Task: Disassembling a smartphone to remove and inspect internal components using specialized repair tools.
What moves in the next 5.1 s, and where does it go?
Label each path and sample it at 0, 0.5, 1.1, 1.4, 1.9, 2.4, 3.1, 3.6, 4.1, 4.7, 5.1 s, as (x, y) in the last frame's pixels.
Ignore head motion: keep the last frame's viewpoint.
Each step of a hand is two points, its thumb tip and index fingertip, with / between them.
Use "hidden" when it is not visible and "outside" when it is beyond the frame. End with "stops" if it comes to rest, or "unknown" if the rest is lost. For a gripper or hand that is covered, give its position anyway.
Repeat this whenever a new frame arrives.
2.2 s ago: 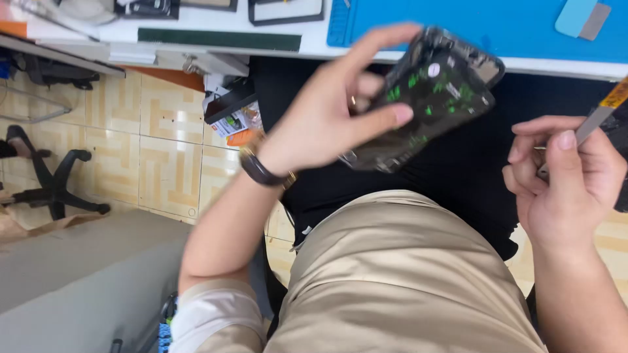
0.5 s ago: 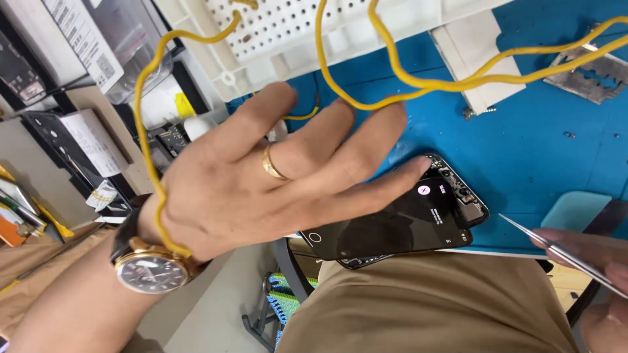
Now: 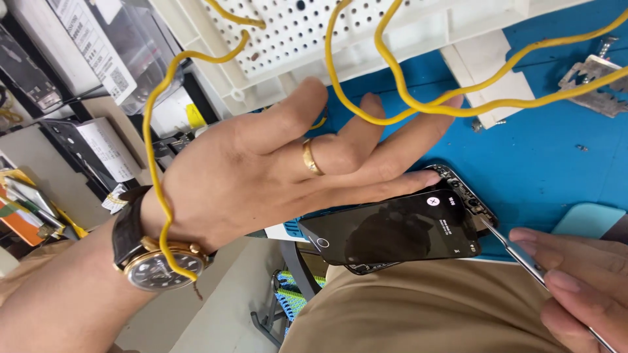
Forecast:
metal scalpel: (545, 279) (541, 279) (546, 285) (563, 325) (568, 332) (557, 336) (541, 324) (540, 324) (522, 298) (501, 246) (502, 252)
left hand: (407, 178)/(443, 128) (442, 201)/(480, 134) (402, 173)/(467, 146) (371, 169)/(462, 187) (367, 167)/(456, 186) (351, 162)/(453, 211) (289, 137)/(456, 218) (331, 155)/(454, 218) (284, 143)/(453, 225) (383, 172)/(457, 204) (372, 155)/(460, 208)
right hand: (549, 308)/(551, 278) (556, 311)/(544, 269) (549, 304)/(548, 278) (542, 322)/(536, 289) (542, 313)/(533, 285) (520, 309)/(518, 276) (507, 292)/(509, 260) (513, 292)/(510, 262) (509, 301)/(504, 262) (506, 243)/(479, 219) (505, 248)/(478, 225)

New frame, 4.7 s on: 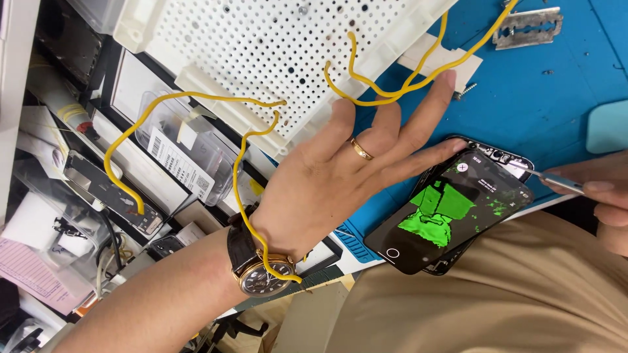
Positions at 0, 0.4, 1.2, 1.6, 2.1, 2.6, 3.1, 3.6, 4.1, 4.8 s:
metal scalpel: (584, 189) (586, 191) (602, 216) (598, 216) (605, 213) (605, 213) (597, 216) (597, 217) (601, 218) (602, 219)
left hand: (413, 139)/(476, 128) (398, 130)/(481, 130) (365, 130)/(472, 136) (374, 135)/(466, 137) (380, 139)/(466, 137) (377, 139)/(466, 136) (367, 134)/(463, 137) (360, 135)/(461, 140) (376, 145)/(457, 139) (370, 140)/(462, 140)
right hand: (587, 184)/(544, 175) (585, 186)/(544, 178) (582, 213)/(546, 186) (581, 216)/(549, 186) (586, 223)/(577, 186) (594, 227)/(576, 187) (578, 205)/(531, 190) (582, 218)/(552, 189) (582, 222)/(564, 186) (587, 226)/(563, 190)

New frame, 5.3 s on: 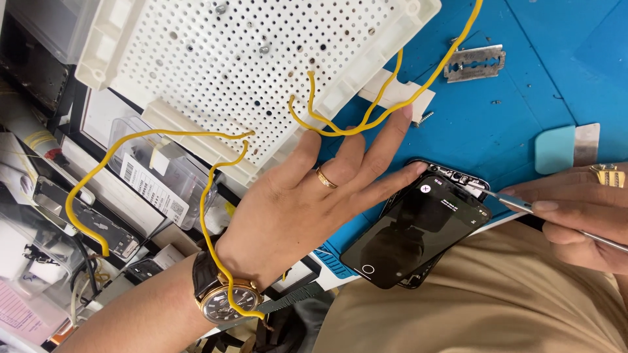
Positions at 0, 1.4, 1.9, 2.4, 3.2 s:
left hand: (362, 167)/(427, 154) (366, 183)/(409, 175) (340, 198)/(406, 176) (383, 177)/(413, 153) (382, 175)/(416, 156)
right hand: (550, 225)/(527, 202) (542, 214)/(506, 198) (541, 213)/(507, 198) (546, 206)/(508, 191) (551, 209)/(504, 198)

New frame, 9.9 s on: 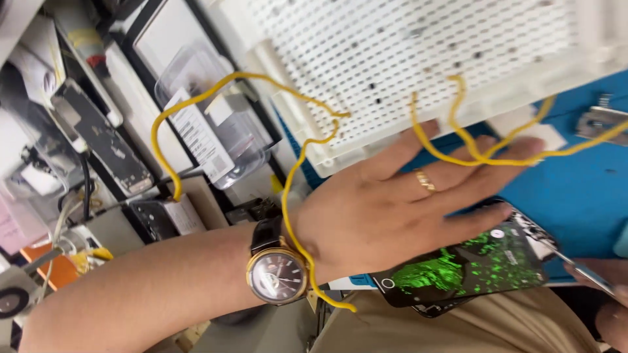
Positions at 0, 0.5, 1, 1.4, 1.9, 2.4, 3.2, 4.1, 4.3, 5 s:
metal scalpel: (606, 307) (619, 311) (616, 327) (611, 325) (606, 321) (601, 320) (597, 312) (594, 314) (594, 314) (586, 309)
left hand: (497, 216)/(533, 174) (486, 217)/(525, 166) (496, 219)/(532, 165) (486, 218)/(529, 173) (492, 216)/(533, 172) (494, 216)/(537, 168) (495, 216)/(527, 160) (494, 216)/(532, 179) (496, 215)/(532, 174) (497, 209)/(529, 164)

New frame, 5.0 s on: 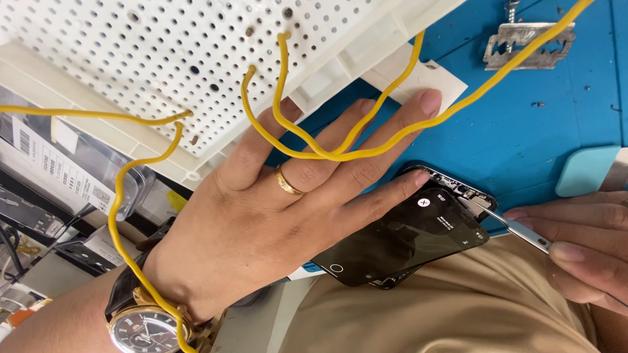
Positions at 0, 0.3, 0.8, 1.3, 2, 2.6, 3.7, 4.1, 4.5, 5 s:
left hand: (416, 188)/(440, 120) (414, 188)/(444, 129) (398, 185)/(440, 140) (396, 183)/(439, 140) (406, 189)/(454, 149) (421, 192)/(443, 130) (414, 197)/(459, 148) (399, 191)/(458, 155) (405, 196)/(462, 155) (400, 193)/(460, 162)
right hand: (566, 250)/(521, 218) (566, 248)/(520, 219) (553, 264)/(530, 222) (562, 248)/(525, 214) (553, 251)/(523, 211) (569, 230)/(535, 201) (563, 243)/(528, 213) (561, 254)/(531, 216) (561, 246)/(525, 217) (555, 263)/(542, 225)

